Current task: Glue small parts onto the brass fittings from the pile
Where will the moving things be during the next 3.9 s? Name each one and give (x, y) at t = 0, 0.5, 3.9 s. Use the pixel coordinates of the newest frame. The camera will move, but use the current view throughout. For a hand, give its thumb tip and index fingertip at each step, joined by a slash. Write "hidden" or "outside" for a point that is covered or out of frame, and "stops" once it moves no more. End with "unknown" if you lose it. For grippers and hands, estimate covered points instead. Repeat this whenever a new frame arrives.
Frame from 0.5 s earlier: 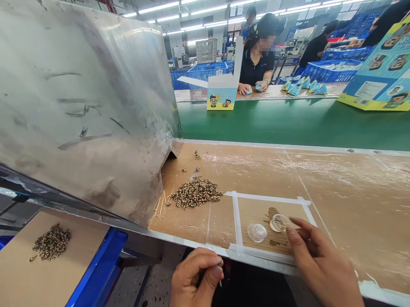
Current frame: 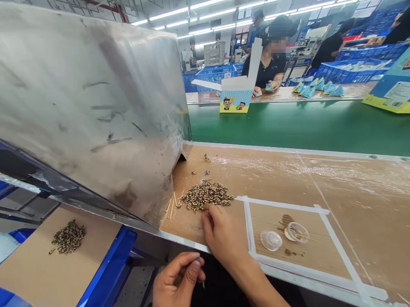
small blue part with metal stem: (200, 266) (186, 268) (251, 277)
left hand: (200, 259)/(199, 256) (186, 263)/(186, 259) (243, 278)/(253, 280)
right hand: (209, 217)/(203, 215) (207, 213)/(205, 215) (258, 285)/(246, 277)

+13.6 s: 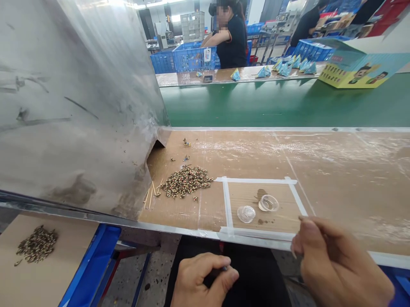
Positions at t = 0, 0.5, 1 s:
wooden toothpick glue applicator: (286, 217) (271, 208) (271, 208)
small blue part with metal stem: (226, 269) (211, 273) (187, 264)
left hand: (233, 272)/(231, 268) (223, 276)/(222, 265) (187, 262)/(188, 255)
right hand: (305, 219)/(301, 222) (289, 218)/(295, 209) (199, 203)/(194, 203)

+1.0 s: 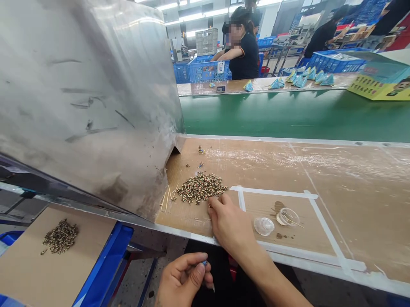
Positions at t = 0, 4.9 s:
small blue part with metal stem: (206, 266) (244, 278)
left hand: (207, 264)/(206, 258) (248, 287)/(252, 284)
right hand: (216, 208)/(210, 207) (256, 273)/(254, 285)

